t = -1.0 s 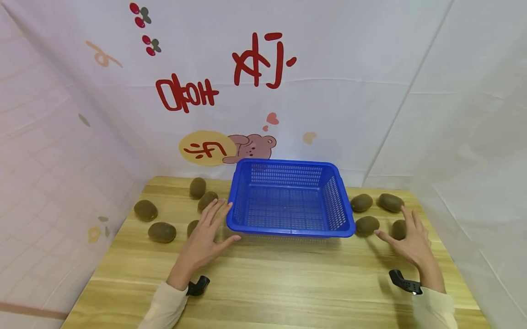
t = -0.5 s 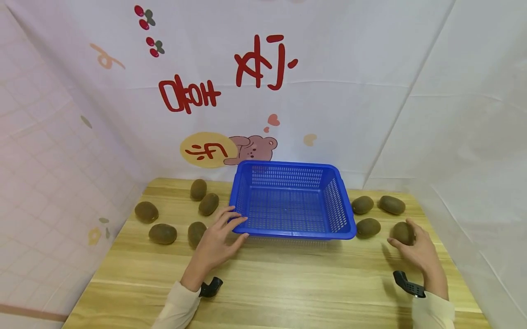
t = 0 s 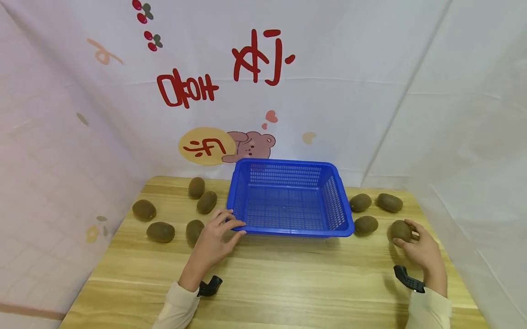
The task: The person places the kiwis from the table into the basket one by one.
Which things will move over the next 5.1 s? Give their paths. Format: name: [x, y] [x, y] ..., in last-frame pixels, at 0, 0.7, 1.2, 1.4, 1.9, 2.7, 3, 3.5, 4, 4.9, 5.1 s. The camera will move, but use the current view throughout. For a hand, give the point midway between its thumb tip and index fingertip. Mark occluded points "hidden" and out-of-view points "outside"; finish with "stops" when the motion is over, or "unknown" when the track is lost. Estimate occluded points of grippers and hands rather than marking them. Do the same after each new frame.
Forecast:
brown kiwi: [400, 232] [397, 226] [398, 216] [397, 212] [389, 202] [362, 190] [350, 189] [258, 203] stops
right hand: [403, 229] [398, 223] [400, 216] [400, 214] [392, 204] [362, 198] [349, 200] [346, 201] [357, 201] [368, 212] [366, 217]

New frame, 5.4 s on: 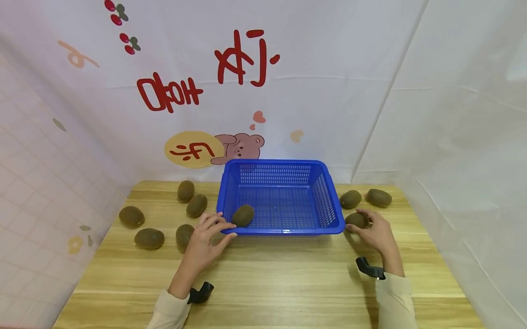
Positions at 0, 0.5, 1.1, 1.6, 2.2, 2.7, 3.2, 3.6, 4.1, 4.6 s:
brown kiwi: [357, 221] [355, 219] [357, 210] [353, 204] [343, 199] [257, 191] stops
right hand: [354, 219] [354, 216] [357, 208] [355, 203] [341, 200] [327, 202] [335, 197] [347, 194] [354, 193] [354, 194]

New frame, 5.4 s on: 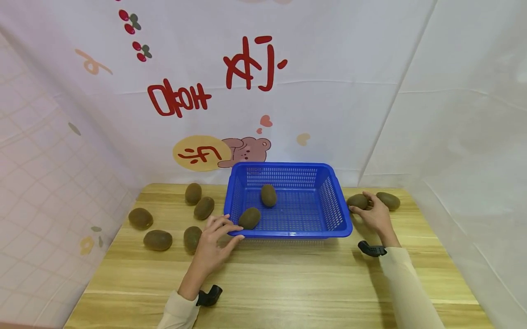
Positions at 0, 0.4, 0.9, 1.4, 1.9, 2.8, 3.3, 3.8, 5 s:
brown kiwi: [357, 202] [358, 200] [357, 197] [358, 193] [353, 189] [298, 190] stops
right hand: [360, 200] [360, 198] [361, 194] [363, 190] [356, 187] [332, 195] [339, 191] [353, 186] [382, 193]

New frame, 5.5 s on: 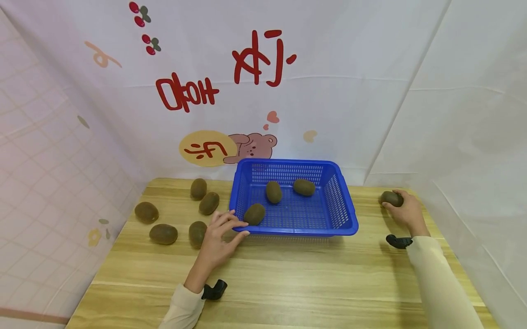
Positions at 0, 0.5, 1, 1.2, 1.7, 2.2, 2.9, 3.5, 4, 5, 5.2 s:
brown kiwi: [391, 199] [392, 197] [387, 194] [384, 191] [376, 188] [368, 186] [353, 187] [339, 189] [310, 218] stops
right hand: [392, 197] [392, 195] [387, 191] [384, 189] [375, 186] [366, 184] [350, 186] [335, 188] [333, 188] [330, 215] [331, 221]

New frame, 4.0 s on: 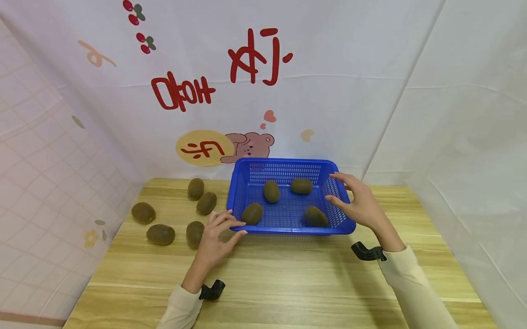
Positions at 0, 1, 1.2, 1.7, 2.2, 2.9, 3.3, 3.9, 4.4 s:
left hand: [245, 231] [245, 232] [245, 231] [245, 231] [245, 231] [233, 221] [219, 221] [207, 232] [207, 232]
right hand: [331, 187] [328, 214] [328, 220] [330, 235] stops

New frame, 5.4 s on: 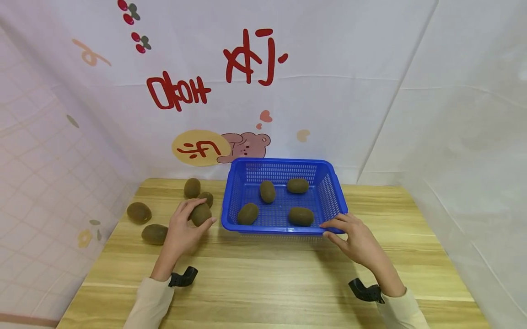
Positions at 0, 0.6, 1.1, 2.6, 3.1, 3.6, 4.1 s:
brown kiwi: [200, 215] [209, 200] [221, 188] [249, 185] stops
left hand: [210, 211] [221, 196] [234, 185] [231, 176] [204, 188] [185, 202] [169, 223]

